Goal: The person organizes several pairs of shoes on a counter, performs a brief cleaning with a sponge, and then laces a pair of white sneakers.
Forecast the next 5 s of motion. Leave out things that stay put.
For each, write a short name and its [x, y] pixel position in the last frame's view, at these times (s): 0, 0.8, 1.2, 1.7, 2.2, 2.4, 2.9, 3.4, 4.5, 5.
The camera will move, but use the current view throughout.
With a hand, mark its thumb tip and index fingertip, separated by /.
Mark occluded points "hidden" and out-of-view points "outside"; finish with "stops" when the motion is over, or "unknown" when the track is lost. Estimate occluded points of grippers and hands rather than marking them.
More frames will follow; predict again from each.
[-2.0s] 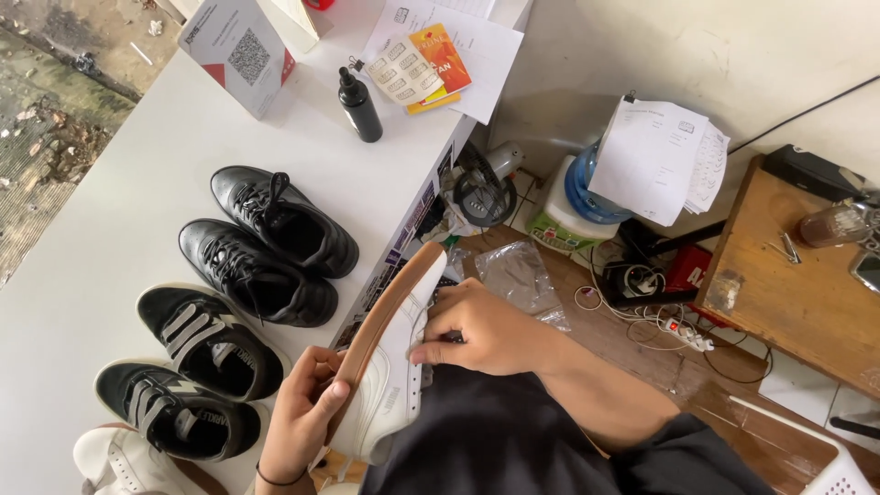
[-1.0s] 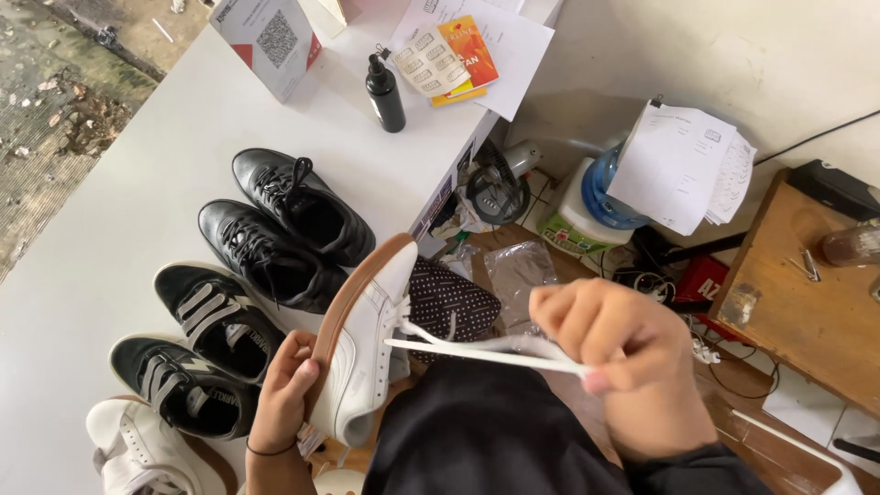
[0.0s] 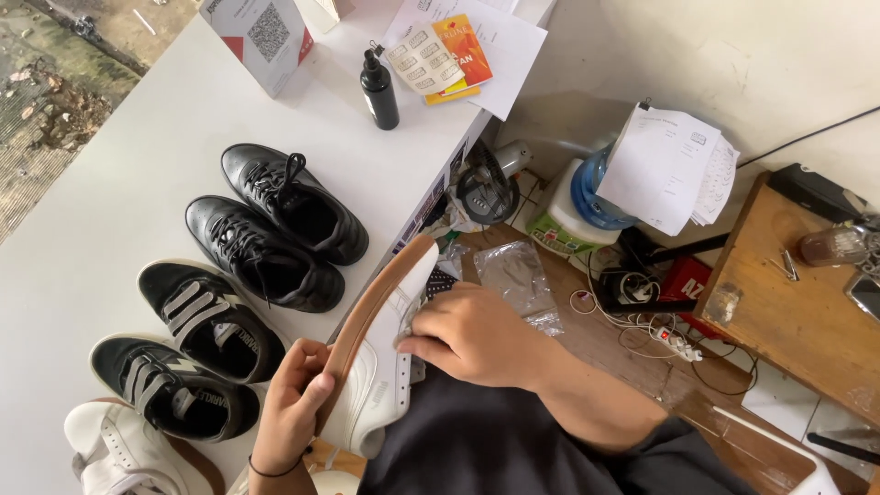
white sneaker with brown sole: [377, 346] [377, 346] [384, 354] [367, 373] [329, 444] [360, 485] outside outside outside outside
white shoelace: [410, 325] [413, 300] [428, 330] [423, 346] [369, 368] [386, 394] [329, 476] outside outside outside
left hand: [330, 372]/[329, 368] [335, 375]/[336, 373] [342, 375]/[331, 375] [327, 395]/[309, 391] [309, 473]/[304, 490] outside outside outside outside outside
right hand: [400, 354]/[433, 347] [415, 323]/[419, 318] [415, 341]/[399, 336] [420, 364]/[432, 354] [379, 386]/[389, 366] [391, 412]/[399, 391] outside/[361, 449] outside/[328, 483] outside unknown

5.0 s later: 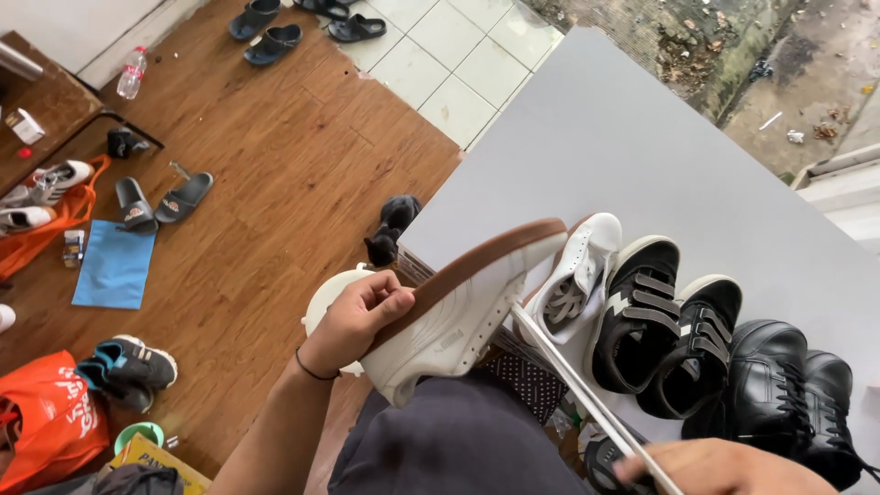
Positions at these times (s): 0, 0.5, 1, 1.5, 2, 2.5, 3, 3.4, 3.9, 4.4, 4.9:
white sneaker with brown sole: [459, 308] [459, 288] [522, 336] [505, 339] [488, 326] [477, 359] [492, 397] [574, 494] outside outside outside
white shoelace: [561, 384] [573, 389] [599, 332] [574, 334] [540, 302] [523, 363] [548, 399] [622, 492] outside outside outside
left hand: [410, 292]/[389, 311] [411, 283]/[394, 304] [478, 315]/[498, 313] [469, 326]/[490, 312] [451, 332]/[464, 327] [431, 364]/[452, 354] [453, 407]/[469, 369] outside/[542, 455] outside outside outside

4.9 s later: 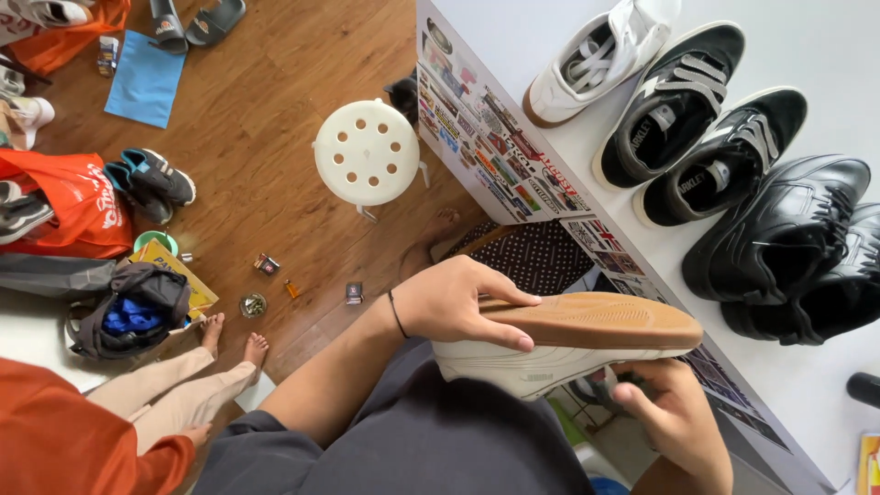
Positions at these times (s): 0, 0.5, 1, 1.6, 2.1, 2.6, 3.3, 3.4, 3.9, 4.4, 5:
white sneaker with brown sole: [564, 344] [574, 337] [582, 297] [592, 293] [604, 298] [582, 300] [520, 192] [519, 196] [561, 237] [601, 285] [607, 282]
white shoelace: [610, 377] [634, 416] [655, 364] [680, 332] [660, 333] [688, 354] [670, 277] [678, 255] [715, 270] [692, 312] [699, 321]
left hand: [528, 346]/[542, 305] [523, 306]/[552, 286] [548, 268]/[571, 257] [562, 272]/[580, 256] [578, 284]/[594, 261] [557, 274]/[574, 262] [483, 167]/[495, 189] [480, 167]/[493, 191] [516, 209]/[528, 224] [567, 262]/[584, 252] [569, 263]/[589, 236]
right hand: [616, 387]/[603, 384] [679, 465]/[661, 459] [678, 398]/[662, 408] [687, 355]/[685, 381] [662, 330]/[640, 341] [714, 387]/[663, 388] [703, 386]/[672, 404] [676, 349]/[653, 361] [693, 295]/[711, 284] [692, 316]/[691, 320] [693, 320]/[679, 316]

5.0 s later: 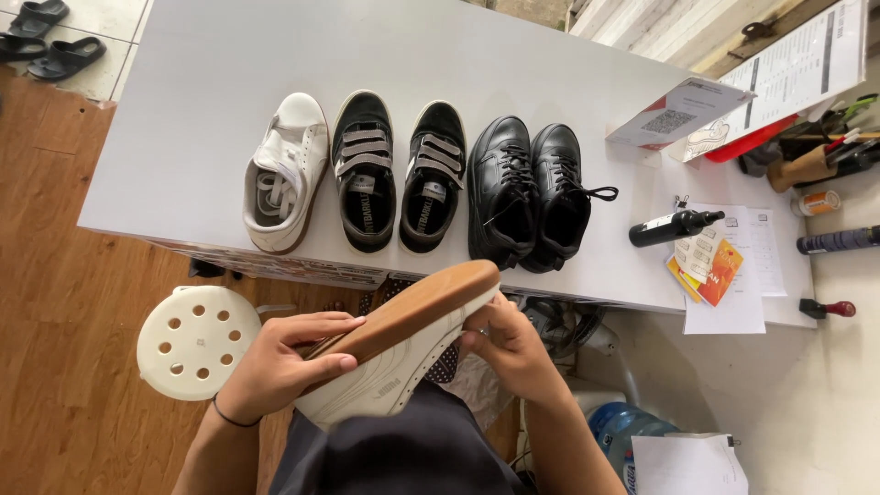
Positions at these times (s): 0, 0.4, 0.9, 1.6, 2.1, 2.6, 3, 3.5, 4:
white sneaker with brown sole: [399, 346] [384, 351] [367, 355] [350, 350] [352, 340] [329, 321] [317, 300] [313, 302] [381, 337]
white shoelace: [467, 330] [461, 343] [456, 349] [462, 343] [473, 349] [492, 351] [542, 337] [490, 354] [464, 325]
left hand: [357, 362]/[363, 322] [351, 348]/[361, 323] [331, 343]/[347, 327] [312, 336]/[332, 328] [310, 330]/[330, 316] [283, 316]/[302, 301] [269, 302]/[293, 289] [253, 305]/[282, 310] [337, 339]/[360, 325]
right hand: [461, 335]/[456, 334] [458, 352]/[457, 346] [463, 374]/[473, 376] [488, 386]/[486, 374] [517, 383]/[501, 390] [568, 401]/[572, 410] [702, 438]/[671, 428] [606, 440]/[590, 421] [460, 331]/[465, 327]

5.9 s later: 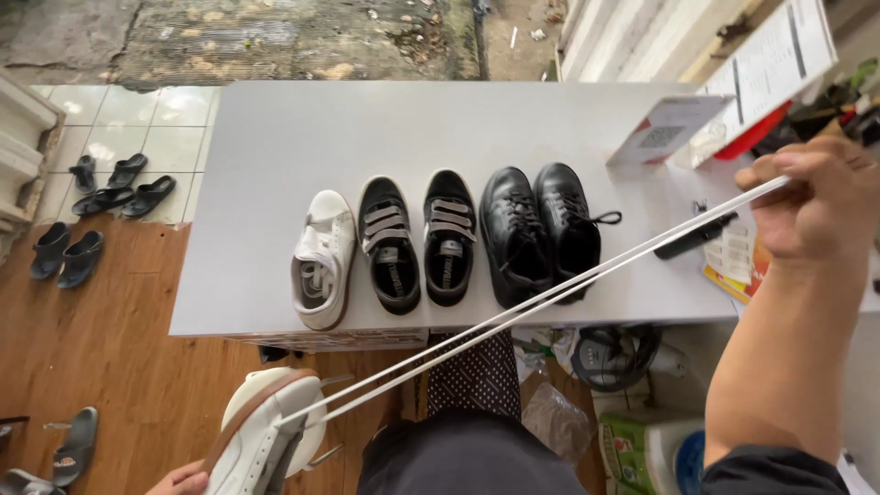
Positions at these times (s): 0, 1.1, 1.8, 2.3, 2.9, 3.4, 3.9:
white sneaker with brown sole: [264, 437] [175, 340] [223, 289] [246, 292] [255, 256] [239, 257] [239, 257]
white shoelace: [536, 302] [375, 97] [214, 218] [292, 235] [253, 210] [284, 229] [272, 294]
left hand: [204, 464]/[236, 437] [125, 341]/[171, 344] [179, 281]/[222, 286] [209, 269]/[252, 273] [218, 253]/[253, 259] [215, 270]/[226, 263] [251, 290]/[263, 283]
right hand: [778, 166]/[816, 192] outside [221, 232]/[230, 203] [250, 202]/[276, 210] [239, 198]/[260, 204] [276, 257]/[287, 266] [269, 276]/[273, 282]

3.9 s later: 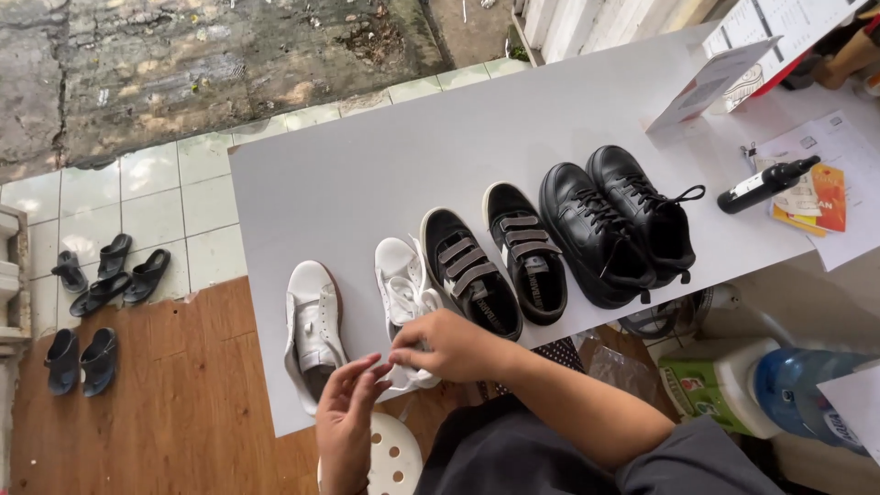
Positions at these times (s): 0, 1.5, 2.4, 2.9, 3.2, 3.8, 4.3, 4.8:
white shoelace: [399, 377] [420, 364] [732, 442] [790, 423] [772, 408] [826, 443] [812, 415] [807, 437]
left hand: [369, 376]/[375, 363] [375, 407]/[377, 388] [568, 448]/[598, 441] [772, 412]/[776, 386] [766, 433]/[728, 383] [810, 435]/[793, 403] [824, 436]/[820, 412] [809, 439]/[794, 409]
right hand: [392, 360]/[392, 362] [525, 327]/[501, 304] outside [837, 421]/[831, 429] [812, 429]/[803, 402] [828, 429]/[828, 425] [813, 417]/[792, 395] [816, 424]/[807, 419]

